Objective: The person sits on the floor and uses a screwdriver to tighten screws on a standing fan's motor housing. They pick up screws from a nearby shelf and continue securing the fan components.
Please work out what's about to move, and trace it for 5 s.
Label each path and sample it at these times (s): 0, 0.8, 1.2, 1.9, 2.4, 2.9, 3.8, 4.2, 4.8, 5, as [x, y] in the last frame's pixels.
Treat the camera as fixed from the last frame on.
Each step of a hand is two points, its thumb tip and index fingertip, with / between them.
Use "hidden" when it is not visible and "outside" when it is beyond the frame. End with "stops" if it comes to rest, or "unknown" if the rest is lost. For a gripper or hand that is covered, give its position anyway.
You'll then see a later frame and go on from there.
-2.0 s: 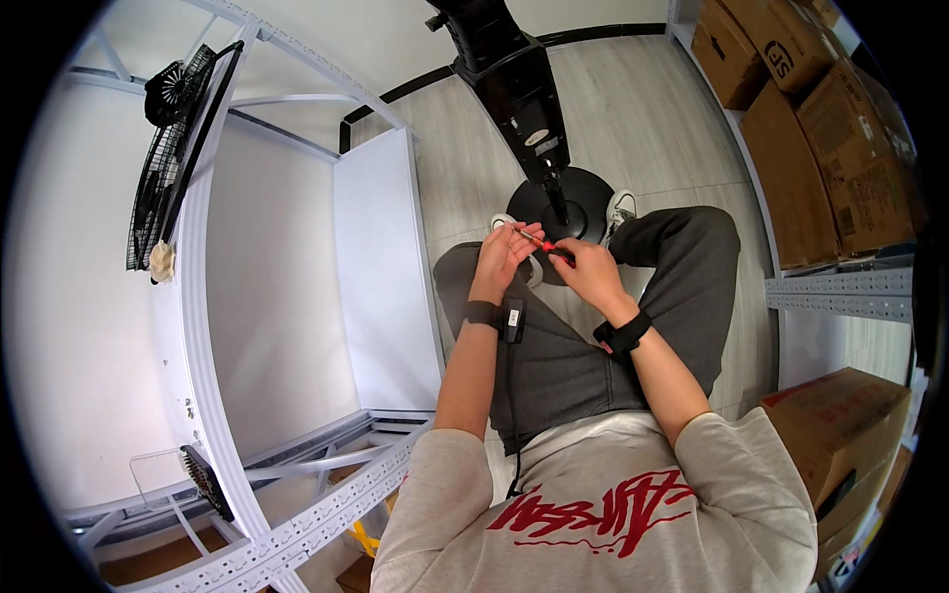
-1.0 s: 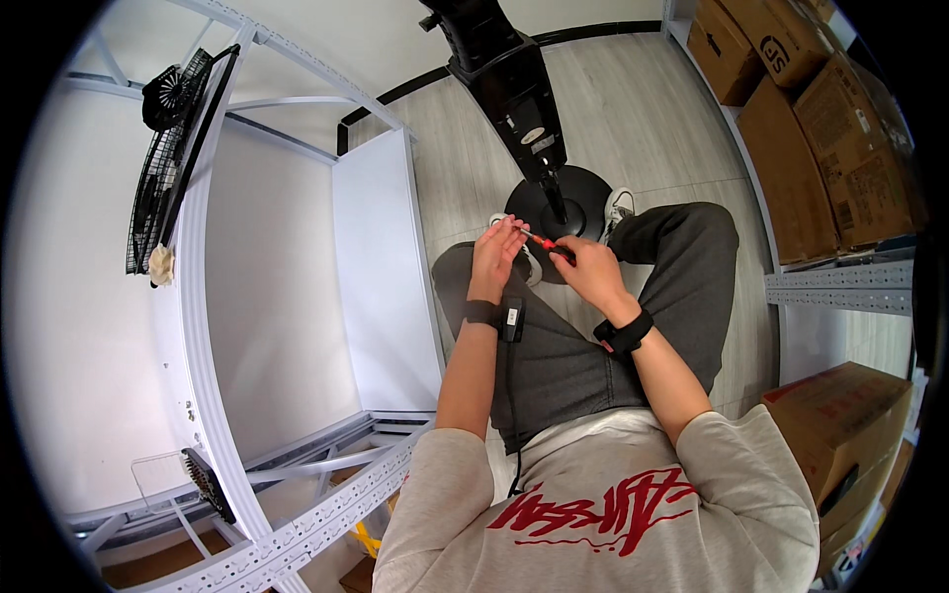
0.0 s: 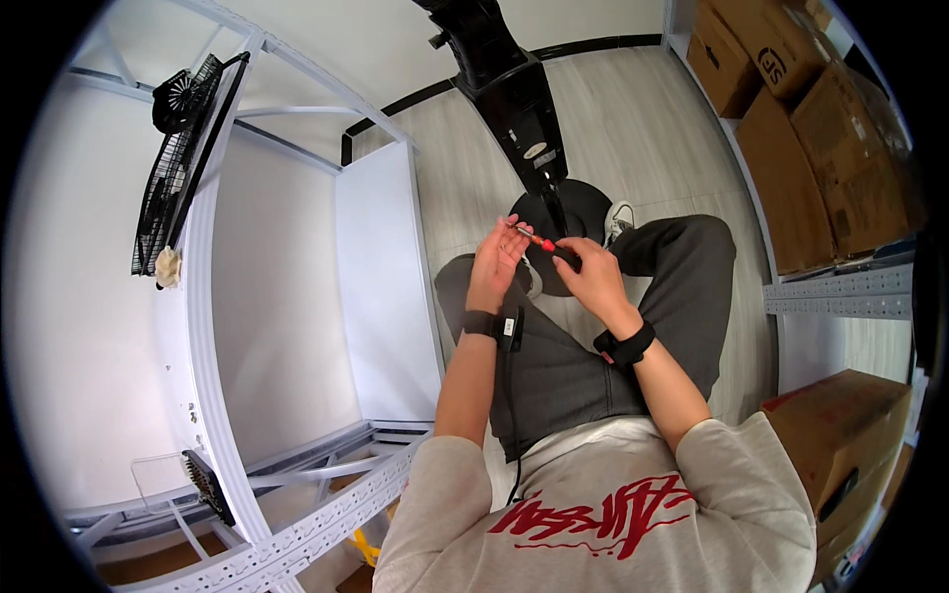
red and black screwdriver: [550, 248] [549, 127] [535, 118] [525, 113] stops
left hand: [502, 219]/[515, 216] [520, 107]/[487, 90] stops
right hand: [562, 258]/[564, 241] [569, 153]/[573, 127] [554, 142]/[559, 116] [536, 132]/[551, 118] [536, 129]/[568, 129] [539, 134]/[569, 116] [536, 136]/[564, 121] [531, 132]/[562, 126] [535, 138]/[564, 131] [532, 128]/[564, 130]

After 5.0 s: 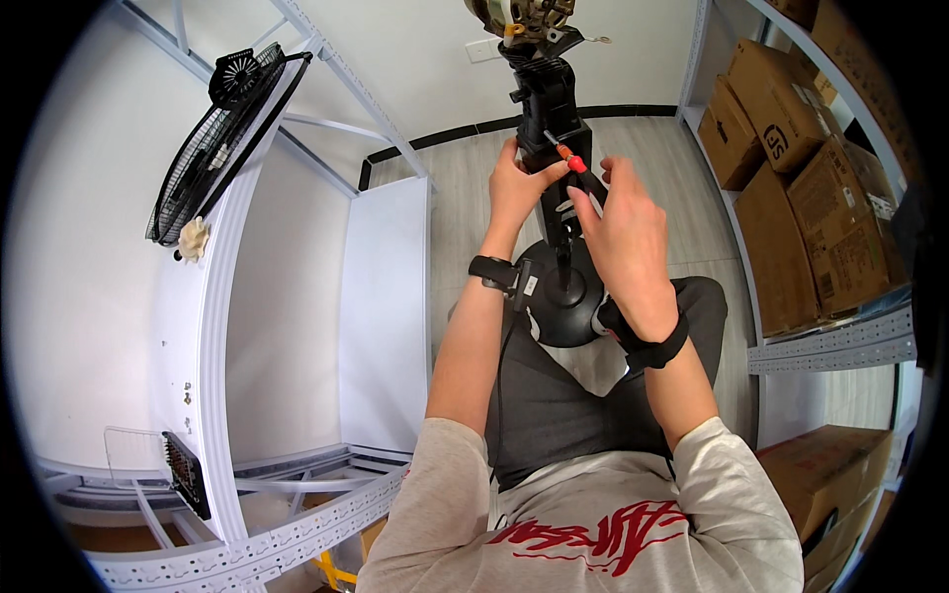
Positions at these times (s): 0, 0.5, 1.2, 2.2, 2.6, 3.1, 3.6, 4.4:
red and black screwdriver: [580, 168] [577, 167] [578, 168] [578, 167] [601, 207] [567, 288] [558, 304] [567, 299]
left hand: [565, 165]/[537, 143] [565, 164]/[537, 147] [568, 165]/[538, 148] [566, 165]/[536, 146] [554, 191]/[530, 178] [521, 280]/[527, 275] [521, 284]/[524, 279] [530, 284]/[526, 277]
right hand: [584, 180]/[609, 186] [584, 183]/[606, 188] [581, 190]/[604, 187] [583, 184]/[606, 190] [604, 225]/[621, 220] [573, 297]/[585, 289] [567, 313]/[577, 307] [573, 311]/[583, 302]

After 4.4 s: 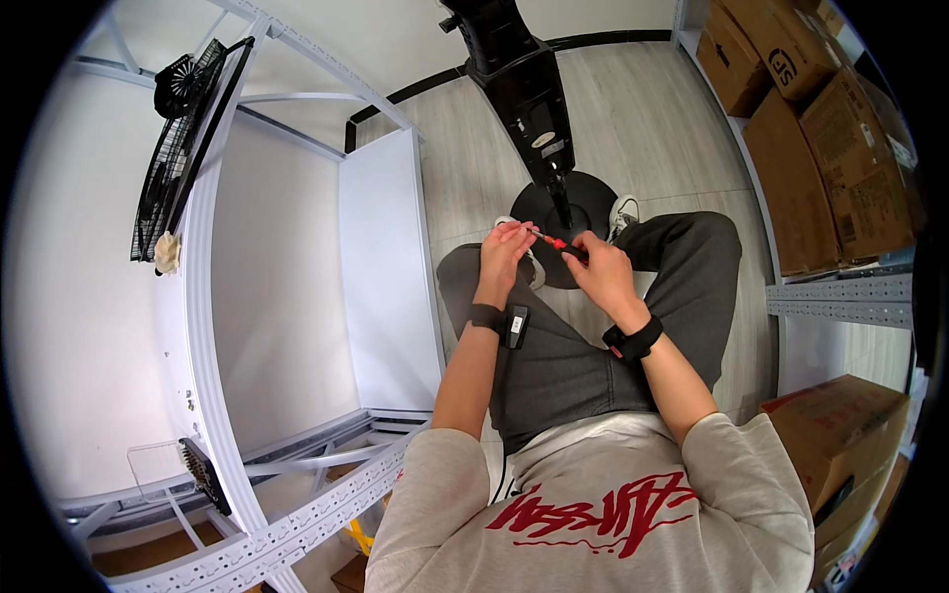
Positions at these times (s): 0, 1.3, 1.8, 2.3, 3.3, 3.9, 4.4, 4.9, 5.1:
red and black screwdriver: [560, 245] [589, 192] [599, 95] [588, 88] [574, 79] stops
left hand: [522, 230]/[518, 222] [512, 150]/[517, 146] [538, 93]/[494, 70] [541, 96]/[501, 78] stops
right hand: [569, 257]/[579, 247] [606, 214]/[611, 196] [621, 128]/[631, 106] [611, 116]/[614, 94] [590, 102]/[607, 88] [597, 106]/[612, 82] [604, 108]/[616, 85] stops

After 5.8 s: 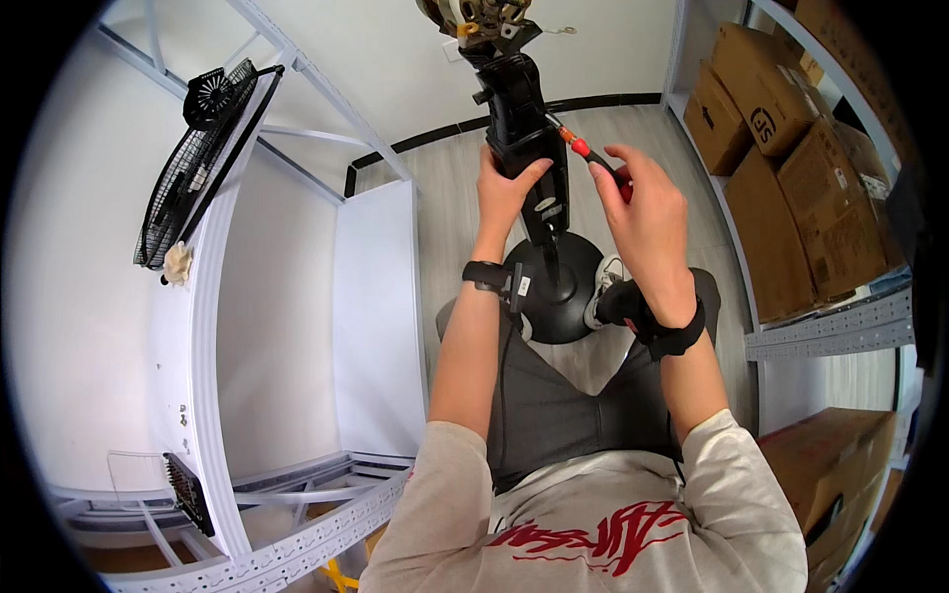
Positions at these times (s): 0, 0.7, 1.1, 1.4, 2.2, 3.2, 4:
red and black screwdriver: [583, 150] [604, 183] [561, 169] [550, 164] [554, 162] [580, 151] [584, 150]
right hand: [601, 170]/[614, 153] [620, 208]/[627, 193] [579, 201]/[589, 178] [567, 195]/[572, 174] [572, 189]/[582, 175] [597, 179]/[607, 166] [600, 179]/[610, 167]

